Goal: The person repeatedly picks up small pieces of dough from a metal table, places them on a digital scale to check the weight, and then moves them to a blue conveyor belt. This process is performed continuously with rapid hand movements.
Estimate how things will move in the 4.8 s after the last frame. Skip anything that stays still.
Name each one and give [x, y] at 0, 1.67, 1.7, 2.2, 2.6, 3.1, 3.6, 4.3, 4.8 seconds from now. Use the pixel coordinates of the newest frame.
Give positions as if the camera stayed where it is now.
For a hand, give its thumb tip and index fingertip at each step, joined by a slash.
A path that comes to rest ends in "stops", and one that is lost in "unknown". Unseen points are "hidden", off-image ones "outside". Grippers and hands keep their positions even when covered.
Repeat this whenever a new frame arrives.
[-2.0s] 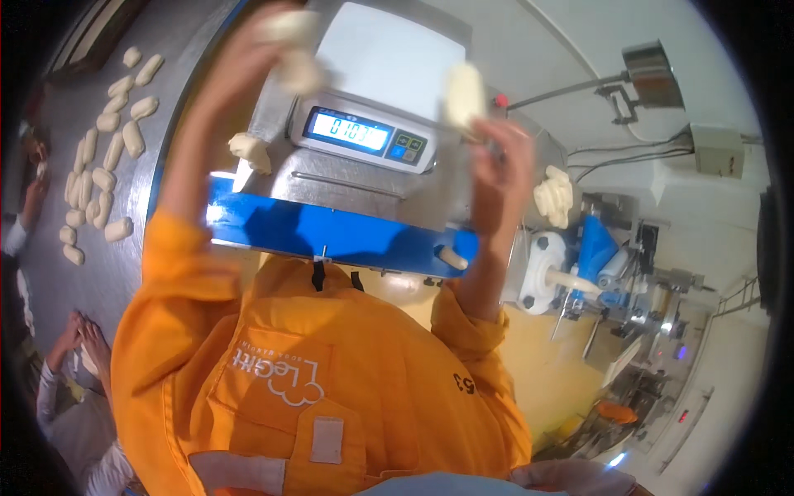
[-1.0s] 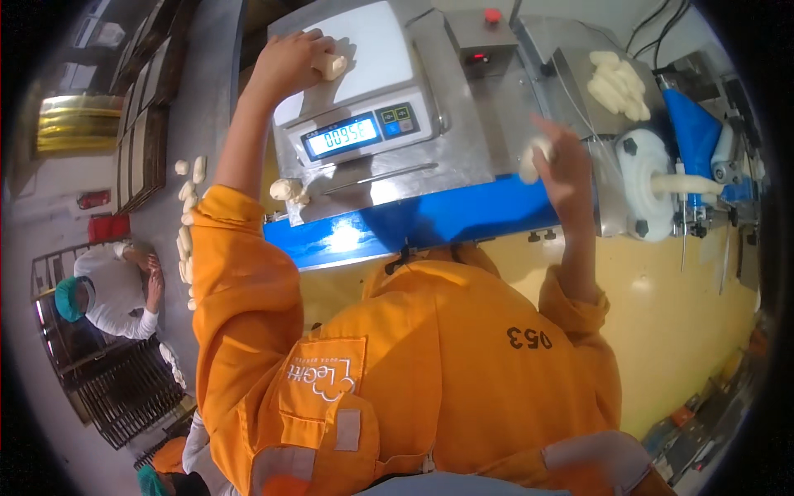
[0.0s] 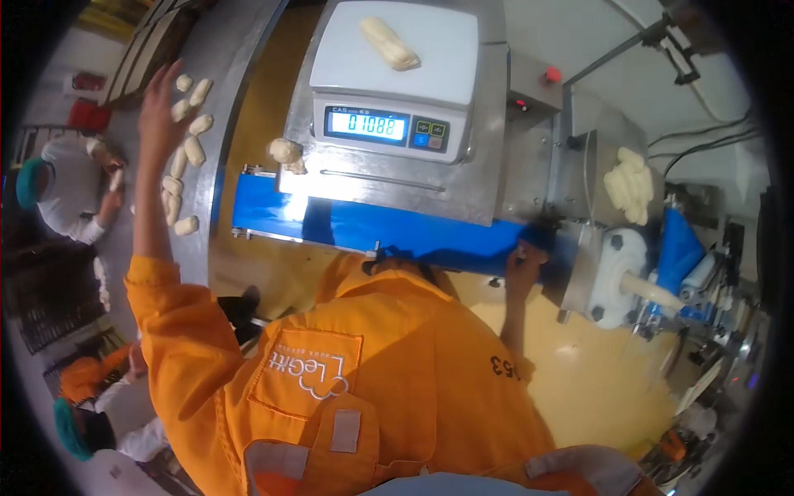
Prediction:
pale dough roll: hidden [144, 243] [144, 243] [144, 243] [146, 246] [121, 208] [155, 258] [150, 264] hidden
torn lump of dough: [285, 153] [323, 149] [326, 148] [298, 166] stops
pale dough roll: hidden [386, 254] [386, 254] [386, 254] [386, 254] [386, 254] [386, 254] [413, 234] [505, 196]
left hand: [184, 105]/[173, 65] [330, 183]/[332, 178] [330, 182]/[333, 178] [227, 172]/[217, 146] [151, 235]/[152, 236] [163, 192]/[175, 171] [162, 253]/[147, 254] [284, 167]/[301, 134] [371, 53]/[396, 32]
right hand: [517, 252]/[522, 243] [338, 198]/[345, 195] [341, 203]/[347, 200] [330, 197]/[342, 186] [251, 166]/[261, 164] [169, 203]/[165, 196] [345, 244]/[343, 237] [420, 243]/[426, 230] [494, 200]/[512, 181]

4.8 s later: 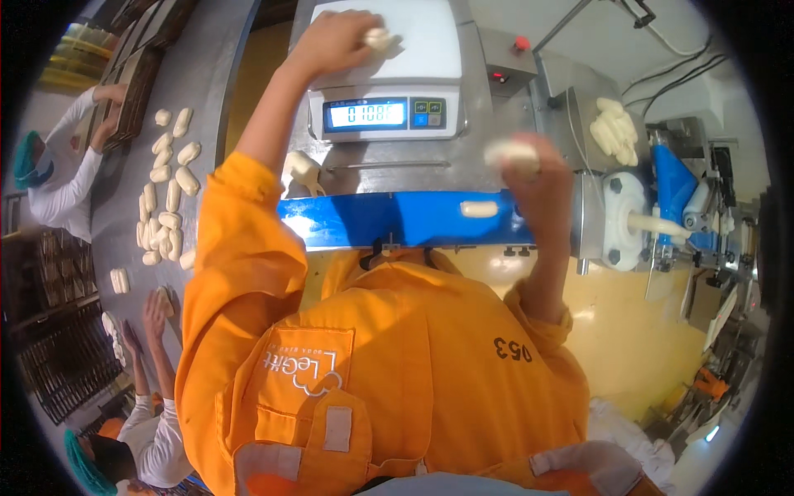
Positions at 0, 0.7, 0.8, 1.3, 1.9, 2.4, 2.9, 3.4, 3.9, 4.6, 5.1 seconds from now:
pale dough roll: [377, 40] [324, 144] [321, 143] [357, 184] [346, 205] [338, 229] [186, 285] [174, 295] stops
pale dough roll: [511, 155] [392, 37] [392, 37] [392, 37] [392, 37] [392, 37] [392, 37] [392, 37] [305, 50] hidden hidden
pale dough roll: hidden hidden hidden hidden hidden hidden [349, 195] [349, 195] [349, 195] [394, 215] [371, 39]
left hand: [356, 47]/[376, 25] [324, 142]/[321, 113] [328, 145]/[317, 117] [346, 183]/[345, 150] [353, 189]/[351, 186] [359, 233]/[356, 227] [169, 262]/[173, 262] [238, 146]/[217, 128] [288, 73]/[295, 44] [214, 169]/[196, 152] [285, 160]/[287, 142]
right hand: [503, 159]/[516, 139] [351, 151]/[347, 130] [362, 149]/[360, 123] [376, 172]/[365, 150] [386, 170]/[374, 172] [410, 205]/[406, 206] [403, 181]/[394, 169] [464, 109]/[456, 104] [401, 189]/[391, 185] [391, 220]/[400, 187] [405, 212]/[401, 199]

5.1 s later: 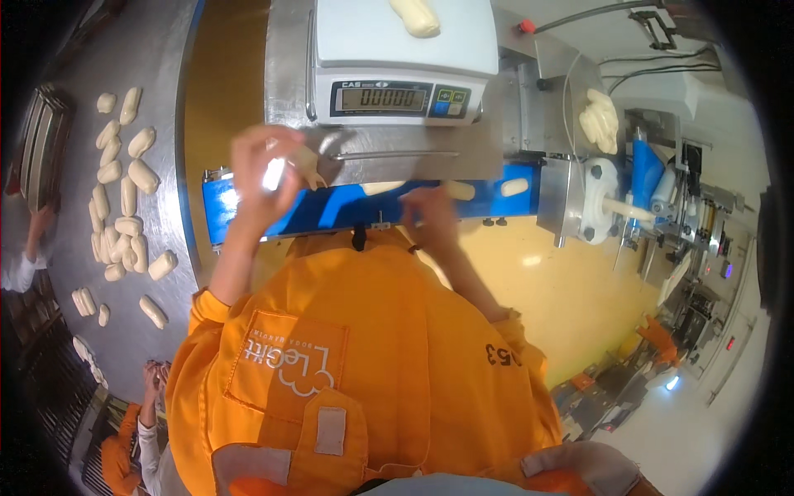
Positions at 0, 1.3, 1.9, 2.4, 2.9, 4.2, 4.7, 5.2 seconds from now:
pale dough roll: [382, 187] [382, 187] outside [68, 248] hidden hidden hidden hidden
pale dough roll: [459, 190] [417, 188] [547, 147] outside outside hidden hidden hidden
pale dough roll: [514, 187] [514, 187] [514, 187] [514, 187] [479, 233] [402, 2] [168, 82] hidden
pale dough roll: hidden [529, 196] [529, 196] [529, 196] [529, 196] [462, 185] [498, 70] [363, 17]
left hand: [290, 156]/[298, 137] [130, 169]/[102, 141] outside [75, 257]/[60, 240] outside [348, 11]/outside [161, 101]/[158, 71] [98, 208]/[71, 178]
right hand: [411, 199]/[410, 187] [430, 206]/[438, 191] [543, 162]/[563, 146] [485, 197]/[491, 176] [474, 214]/[479, 202] [479, 197]/[483, 185] [553, 122]/[581, 99] [514, 186]/[521, 173]

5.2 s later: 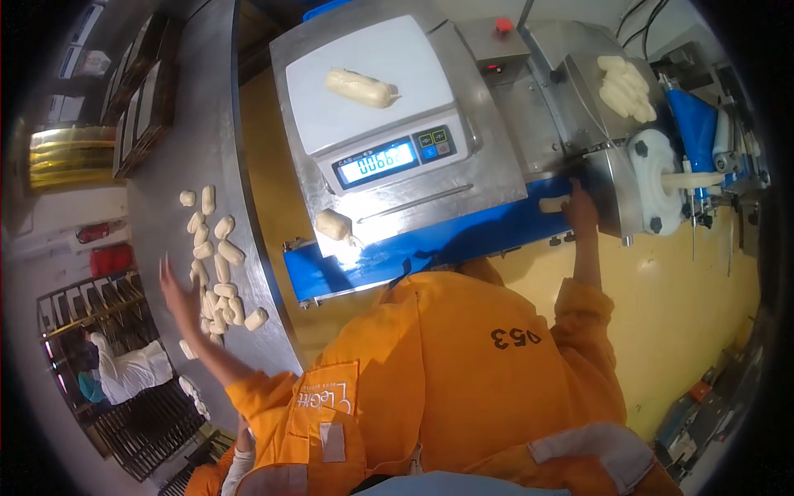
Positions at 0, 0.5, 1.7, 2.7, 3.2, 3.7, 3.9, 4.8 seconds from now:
pale dough roll: [361, 87] [363, 87] [315, 208] hidden hidden hidden hidden hidden
pale dough roll: [553, 203] [541, 210] [367, 90] [367, 90] [219, 215] hidden hidden hidden
pale dough roll: hidden [581, 188] [581, 188] [554, 202] [349, 93] [349, 93] [349, 93] [244, 297]
pale dough roll: hidden hidden hidden hidden [590, 196] [574, 190] [558, 178] [364, 82]
left hand: [192, 278]/[165, 259] [342, 89]/[371, 60] [267, 254]/[270, 239] [309, 142]/[305, 105] [219, 216]/[219, 200] [182, 344]/[161, 344] [209, 196]/[180, 178] [222, 311]/[222, 299]
right hand: [566, 197]/[570, 180] [555, 210]/[555, 197] [283, 271]/[274, 267] [558, 190]/[557, 189] [443, 92]/[453, 56] [559, 193]/[581, 200] [556, 176]/[590, 190] [400, 103]/[394, 50]

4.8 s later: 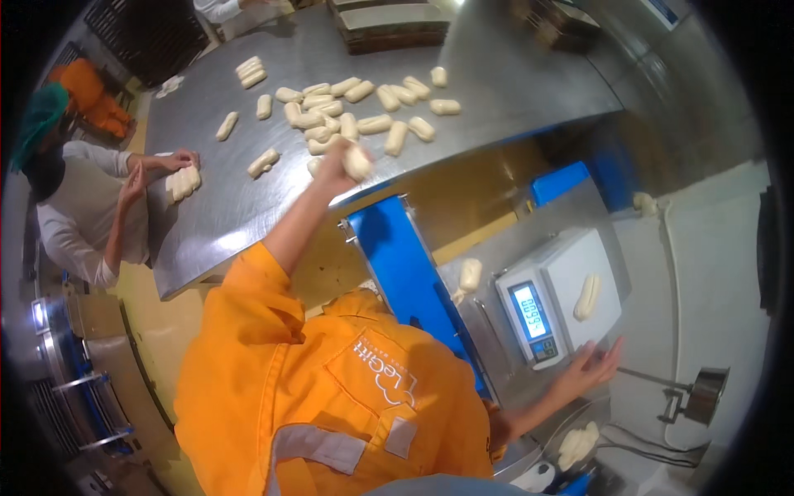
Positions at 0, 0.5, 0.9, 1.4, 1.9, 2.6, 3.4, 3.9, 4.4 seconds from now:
pale dough roll: [356, 161] [296, 111] [219, 124] hidden hidden hidden hidden hidden hidden
pale dough roll: [587, 296] [587, 296] [587, 296] [587, 296] [587, 296] [592, 304] [229, 145] [247, 200] [247, 200]
pale dough roll: hidden hidden [493, 425] [493, 425] [485, 430] [597, 385] [597, 301] [597, 301] [594, 306]
pale dough roll: hidden hidden hidden hidden hidden hidden [497, 434] [486, 424] [525, 431]
left hand: [347, 140]/[358, 139] [317, 113]/[302, 103] [212, 128]/[208, 120] [263, 98]/[263, 94] [386, 102]/[400, 82] [576, 279]/[595, 282] [236, 155]/[221, 158] [575, 236]/[598, 222] [589, 293]/[601, 294]
right hand: [592, 345]/[621, 339] [561, 393]/[578, 388] [562, 395]/[573, 392] [532, 405]/[544, 397] [476, 426]/[471, 444] [583, 391]/[598, 395] [551, 399]/[560, 392] [476, 418]/[494, 424] [529, 441]/[533, 432]

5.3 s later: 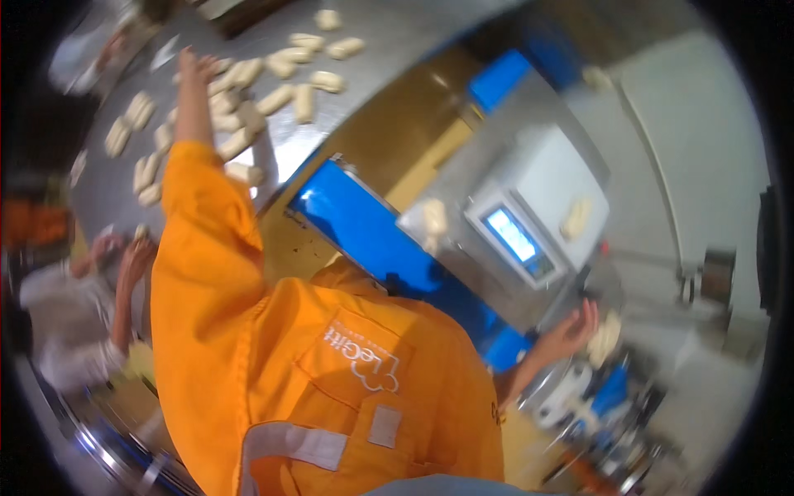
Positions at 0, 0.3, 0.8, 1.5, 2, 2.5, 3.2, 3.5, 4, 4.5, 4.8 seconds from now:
pale dough roll: [576, 219] [576, 219] [589, 222] [276, 142] hidden hidden hidden hidden hidden hidden hidden
pale dough roll: hidden [529, 351] [516, 347] [596, 269] [575, 202] [575, 202] [422, 111] [229, 158] [160, 96] hidden hidden
pale dough roll: hidden hidden hidden hidden hidden [520, 357] [507, 349] [605, 303] [585, 196] stops
left hand: [191, 46]/[196, 53] [397, 44]/[396, 30] [573, 221]/[592, 195] [269, 134]/[276, 130] [156, 66]/[157, 68] [529, 159]/[565, 155] [418, 94]/[430, 90] [212, 133]/[232, 131] [141, 87]/[158, 84] [457, 231]/[484, 218] [466, 235]/[492, 228]
right hand: [575, 313]/[582, 302] [518, 349]/[528, 349] [512, 332]/[515, 360] [578, 280]/[592, 277] [547, 301]/[563, 293] [501, 342]/[516, 364] [515, 354]/[512, 349] [580, 306]/[592, 302] [472, 267]/[477, 258] [432, 267]/[442, 268] [487, 341]/[488, 340]

